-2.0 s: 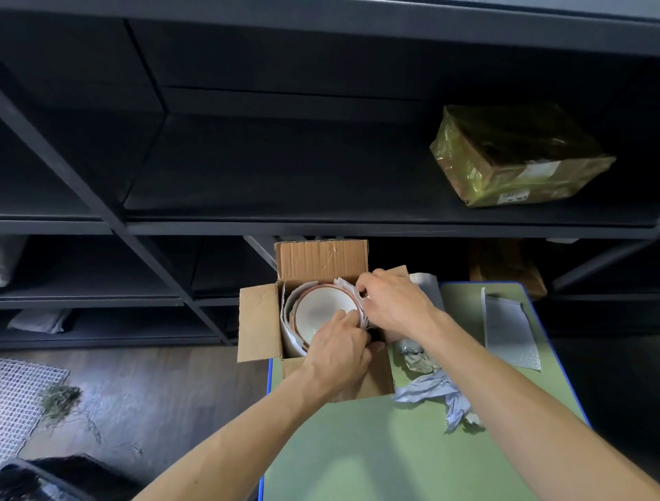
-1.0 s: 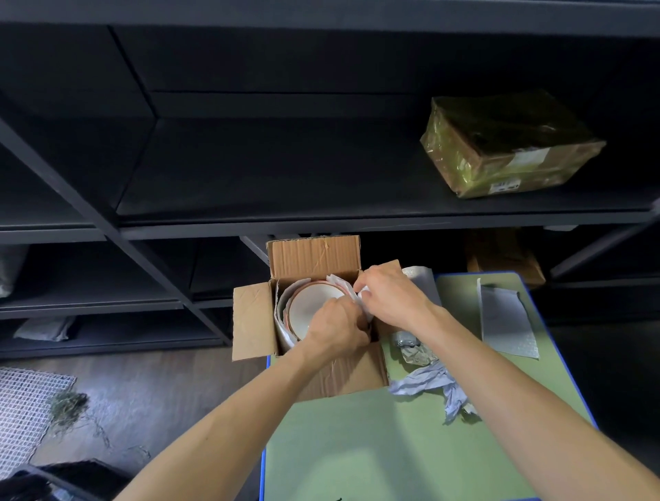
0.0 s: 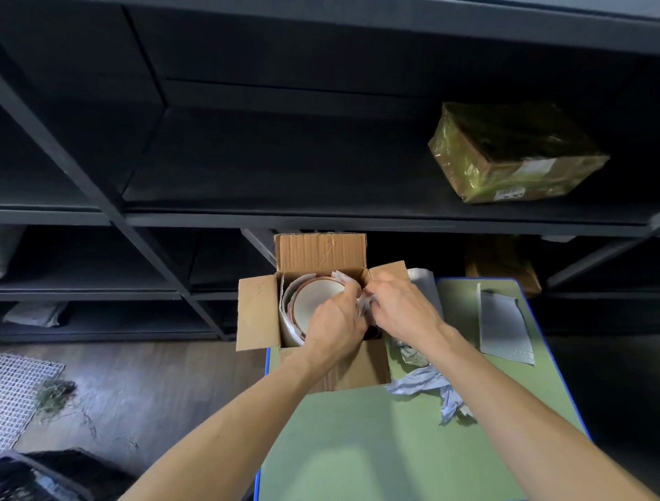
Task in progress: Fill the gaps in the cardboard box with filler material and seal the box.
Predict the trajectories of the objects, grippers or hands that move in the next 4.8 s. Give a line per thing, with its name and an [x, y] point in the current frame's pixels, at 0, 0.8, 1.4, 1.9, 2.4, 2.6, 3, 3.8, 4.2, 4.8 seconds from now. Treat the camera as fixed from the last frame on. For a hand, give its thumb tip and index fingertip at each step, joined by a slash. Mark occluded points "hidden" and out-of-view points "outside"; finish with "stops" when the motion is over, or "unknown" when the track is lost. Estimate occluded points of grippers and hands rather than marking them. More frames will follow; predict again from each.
white foam cup wrapping: [360, 300] [361, 302] [353, 296] [357, 302] [356, 299] [356, 298] [358, 302] [358, 316] stops
left hand: [364, 303]/[355, 290] [356, 304]/[348, 281] [350, 309]/[350, 294] [351, 308]/[351, 289] [355, 304]/[355, 292] [354, 305]/[354, 288] [355, 306]/[360, 295] [358, 289]/[360, 294] [354, 291]/[346, 301] [350, 290]/[347, 301]
right hand: [378, 299]/[370, 298] [373, 297]/[371, 295] [372, 304]/[365, 305] [368, 299]/[360, 293] [367, 302]/[363, 300] [371, 304]/[364, 297] [378, 316]/[371, 312] [386, 317]/[383, 321] [381, 316]/[379, 318] [372, 313]/[372, 312]

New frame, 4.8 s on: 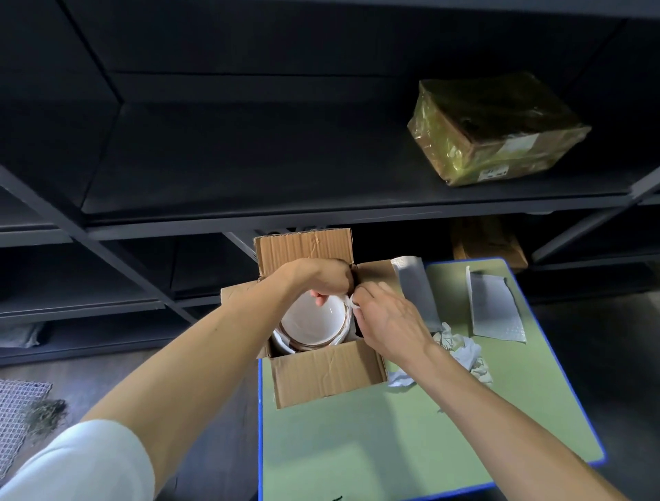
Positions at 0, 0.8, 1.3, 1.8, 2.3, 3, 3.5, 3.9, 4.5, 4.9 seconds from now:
white foam cup wrapping: [350, 311] [348, 314] [347, 305] [345, 296] [346, 297] [344, 295] [345, 296] [345, 295] [344, 294] [347, 307]
left hand: [338, 289]/[336, 300] [339, 288]/[333, 302] [358, 304]/[342, 303] [366, 331]/[364, 330] [367, 327]/[350, 331] [350, 336]/[355, 339] [335, 333]/[339, 341] [342, 336]/[357, 338] [338, 334]/[352, 333] [329, 305]/[348, 292]
right hand: [362, 312]/[362, 310] [373, 326]/[363, 323] [366, 309]/[364, 306] [368, 308]/[364, 309] [363, 304]/[360, 309] [369, 313]/[364, 315] [373, 315]/[367, 318] [365, 318]/[367, 322] [365, 322]/[371, 331] [366, 301]/[362, 303]

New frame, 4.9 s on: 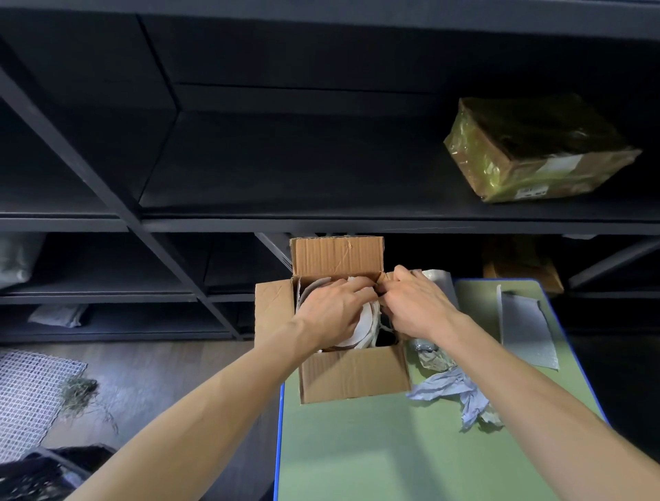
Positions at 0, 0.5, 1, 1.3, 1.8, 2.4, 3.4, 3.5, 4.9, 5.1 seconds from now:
white bubble wrap roll: hidden hidden hidden hidden [425, 301] [425, 301] [425, 295] [429, 294] [405, 284] [380, 311]
left hand: [358, 309]/[377, 298] [378, 326]/[375, 321] [376, 330]/[367, 326] [400, 328]/[388, 330] [481, 353]/[469, 355] [496, 351]/[493, 344] [417, 333]/[415, 304] [414, 337]/[411, 318] [407, 308]/[391, 271] [382, 311]/[382, 290]
right hand: [394, 309]/[389, 310] [398, 321]/[395, 326] [392, 328]/[388, 332] [418, 336]/[404, 333] [492, 352]/[477, 342] [504, 333]/[500, 335] [475, 320]/[464, 310] [474, 317]/[463, 308] [396, 291]/[399, 301] [377, 301]/[373, 304]

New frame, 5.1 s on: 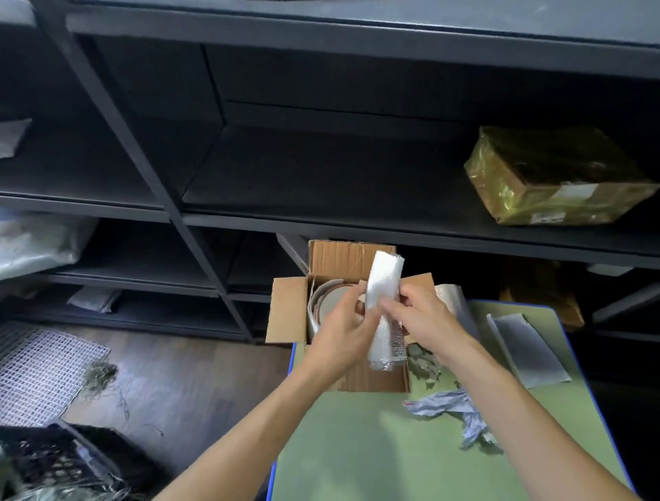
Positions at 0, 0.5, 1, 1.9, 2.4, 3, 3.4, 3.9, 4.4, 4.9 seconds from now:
white bubble wrap roll: [385, 308] [336, 303] [337, 315] [345, 298] [321, 318] [311, 322] [311, 325] [312, 330] [309, 334] [310, 337]
left hand: [385, 305]/[387, 287] [325, 298]/[330, 287] [312, 303]/[325, 295] [315, 309]/[317, 290] [313, 305]/[320, 309] [317, 308]/[321, 308] [318, 310]/[321, 308] [320, 314]/[321, 311] [318, 315]/[320, 315] [316, 318]/[319, 317]
right hand: [382, 299]/[378, 301] [331, 306]/[319, 297] [338, 293]/[324, 285] [345, 302]/[354, 297] [329, 319]/[337, 317] [306, 321]/[315, 315] [308, 326]/[317, 313] [320, 325]/[314, 318] [335, 345]/[305, 329] [336, 351]/[308, 337]

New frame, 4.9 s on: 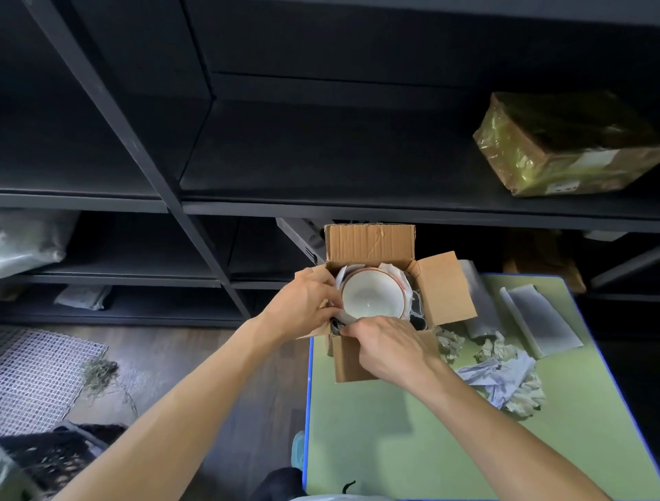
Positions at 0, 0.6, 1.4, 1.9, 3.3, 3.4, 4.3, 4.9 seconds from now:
white bubble wrap roll: [337, 325] [345, 324] [357, 323] [357, 323] hidden hidden hidden hidden
white bubble wrap roll: [480, 302] [480, 302] [461, 282] [492, 269] [428, 306] [422, 305] [368, 253] [338, 274]
left hand: [342, 306]/[344, 305] [461, 281]/[459, 289] [477, 300]/[475, 301] [520, 260]/[494, 271] [414, 289]/[438, 284] [400, 290]/[429, 288] [343, 281]/[334, 273] [329, 291]/[333, 283]
right hand: [368, 339]/[335, 326] [498, 302]/[471, 301] [485, 304]/[486, 276] [516, 279]/[516, 289] [438, 286]/[426, 277] [437, 279]/[418, 277] [391, 252]/[374, 237] [370, 259]/[340, 264]

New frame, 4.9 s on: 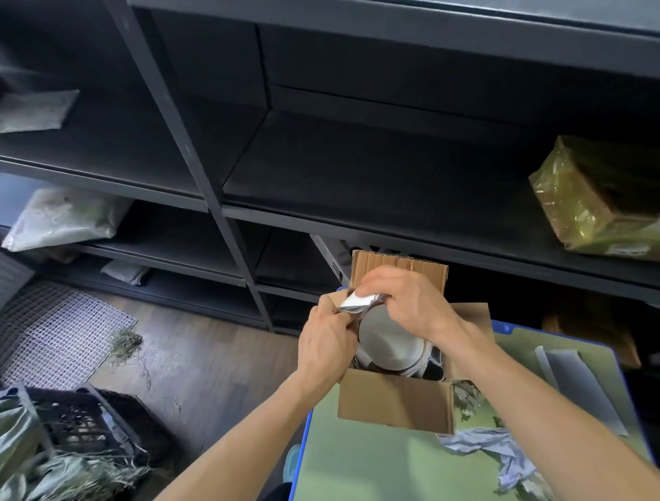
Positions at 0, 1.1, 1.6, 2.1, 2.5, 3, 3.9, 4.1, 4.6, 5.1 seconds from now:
small crumpled beige paper: [468, 398] [468, 398] [468, 398] [468, 398] [468, 398] [468, 398] [468, 398] [468, 398] [458, 394] [497, 392]
left hand: [347, 320]/[353, 311] [349, 321]/[360, 312] [352, 320]/[362, 308] [356, 318]/[361, 309] [357, 314]/[362, 311] [357, 316]/[362, 312] [525, 410]/[515, 413] [521, 451]/[511, 444] [461, 425]/[456, 408] [513, 428]/[496, 382]
right hand: [395, 295]/[362, 294] [368, 302]/[361, 300] [372, 297]/[357, 291] [386, 299]/[362, 296] [387, 310]/[356, 296] [381, 314]/[353, 298] [561, 410]/[547, 400] [573, 444]/[556, 432] [484, 405]/[476, 379] [523, 409]/[511, 393]

